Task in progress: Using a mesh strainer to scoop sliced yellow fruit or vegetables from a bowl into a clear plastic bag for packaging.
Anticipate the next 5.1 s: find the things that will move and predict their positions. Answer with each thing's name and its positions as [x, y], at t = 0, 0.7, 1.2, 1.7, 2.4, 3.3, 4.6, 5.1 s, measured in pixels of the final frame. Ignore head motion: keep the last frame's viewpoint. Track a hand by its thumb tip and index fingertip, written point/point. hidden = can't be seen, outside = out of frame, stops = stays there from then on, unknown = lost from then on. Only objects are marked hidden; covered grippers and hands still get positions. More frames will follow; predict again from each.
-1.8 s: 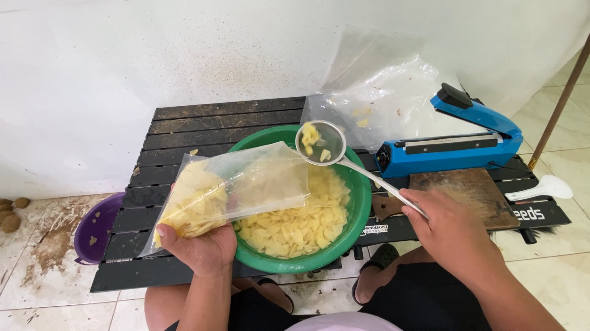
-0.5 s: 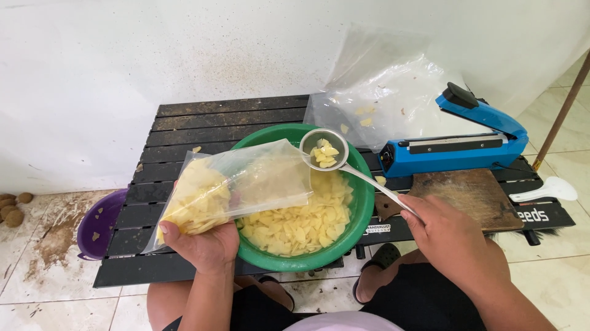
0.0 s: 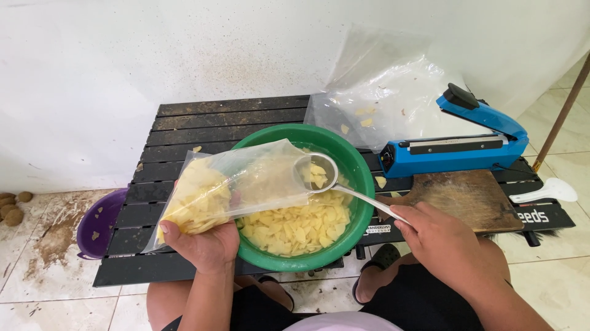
metal mesh strainer: [335, 186] [347, 180] [342, 157] [341, 155] [342, 174] [377, 164] [277, 173] [283, 168]
right hand: [398, 226]/[392, 207] [416, 222]/[412, 205] [409, 222]/[403, 199] [404, 217]/[401, 194] [405, 222]/[399, 203] [494, 210]/[484, 186] [388, 211]/[362, 196] [397, 206]/[371, 191]

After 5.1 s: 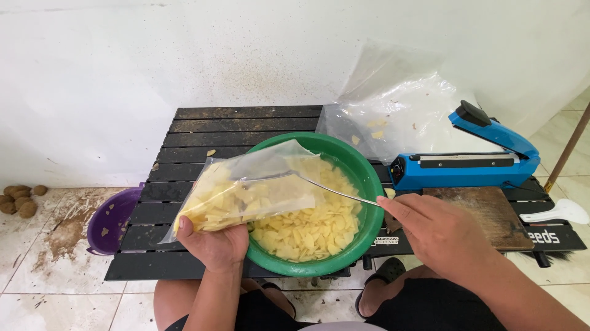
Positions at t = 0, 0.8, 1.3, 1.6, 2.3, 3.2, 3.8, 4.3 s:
metal mesh strainer: [297, 174] [343, 233] [328, 181] [346, 176] [351, 187] [353, 192] [349, 201] [353, 193]
right hand: [406, 217]/[381, 200] [443, 265]/[429, 253] [397, 212]/[401, 217] [410, 207]/[414, 215] [413, 218]/[413, 211] [411, 224]/[413, 215] [413, 242]/[411, 224] [420, 240]/[410, 216]

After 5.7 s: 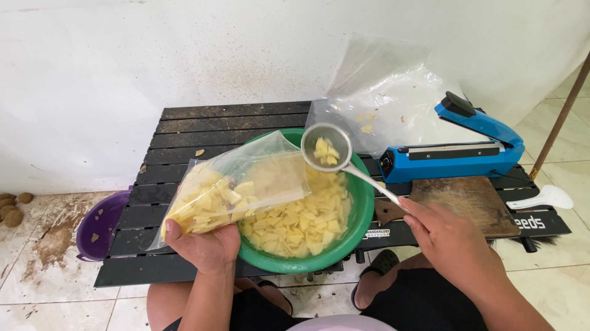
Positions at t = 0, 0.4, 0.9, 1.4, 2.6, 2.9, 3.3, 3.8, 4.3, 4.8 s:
metal mesh strainer: [348, 166] [348, 171] [345, 169] [348, 181] [339, 193] [342, 190] [340, 191] [342, 190] [342, 184] [341, 190]
right hand: [409, 223]/[400, 199] [409, 223]/[400, 202] [405, 223]/[399, 199] [407, 227]/[399, 206] [402, 236]/[392, 215] [402, 236]/[397, 216] [398, 244]/[393, 221] stops

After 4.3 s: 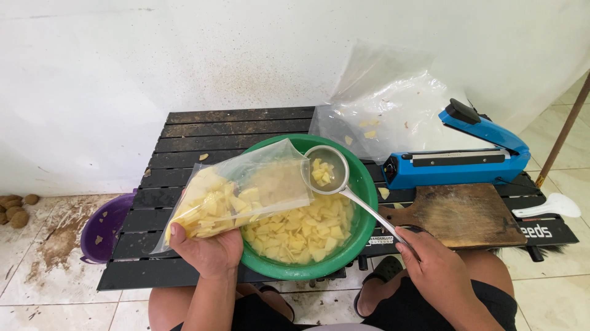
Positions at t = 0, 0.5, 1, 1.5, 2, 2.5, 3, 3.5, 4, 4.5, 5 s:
right hand: [400, 249]/[398, 229] [400, 250]/[396, 232] [400, 249]/[400, 225] [399, 252]/[395, 232] [399, 247]/[395, 226] [401, 242]/[394, 220] [403, 241]/[398, 223] [404, 242]/[398, 224] [406, 239]/[401, 219] [402, 239]/[397, 221] [401, 235]/[397, 219]

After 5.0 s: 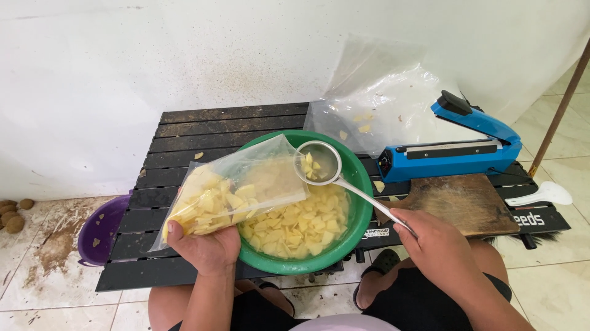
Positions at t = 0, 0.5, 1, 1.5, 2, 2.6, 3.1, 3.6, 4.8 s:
metal mesh strainer: [338, 180] [332, 192] [333, 196] [337, 189] [340, 171] [341, 176] [341, 182] stops
right hand: [396, 227]/[393, 211] [392, 234]/[387, 218] [391, 236]/[386, 221] [396, 235]/[391, 218] [402, 226]/[399, 207] [399, 226]/[396, 208] [399, 229]/[395, 212] [400, 229]/[397, 213] [407, 230]/[403, 217]

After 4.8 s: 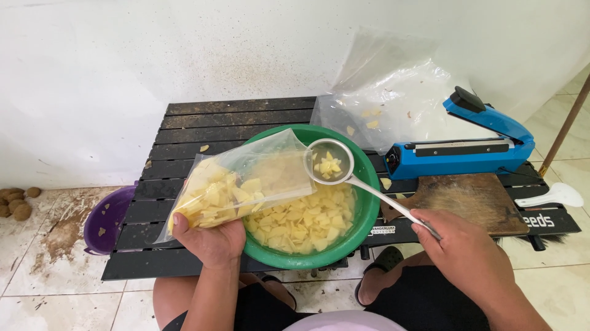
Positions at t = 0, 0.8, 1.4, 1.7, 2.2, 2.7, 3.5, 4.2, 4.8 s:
metal mesh strainer: [351, 178] [336, 179] [288, 173] [286, 174] [288, 175] [286, 169] [378, 157] [324, 180] [339, 184]
right hand: [415, 229]/[410, 215] [436, 230]/[429, 207] [389, 217]/[372, 204] [384, 216]/[370, 204] [384, 213]/[371, 201] [384, 215]/[373, 201] [453, 216]/[447, 207] [388, 212]/[384, 200] [402, 215]/[409, 207]

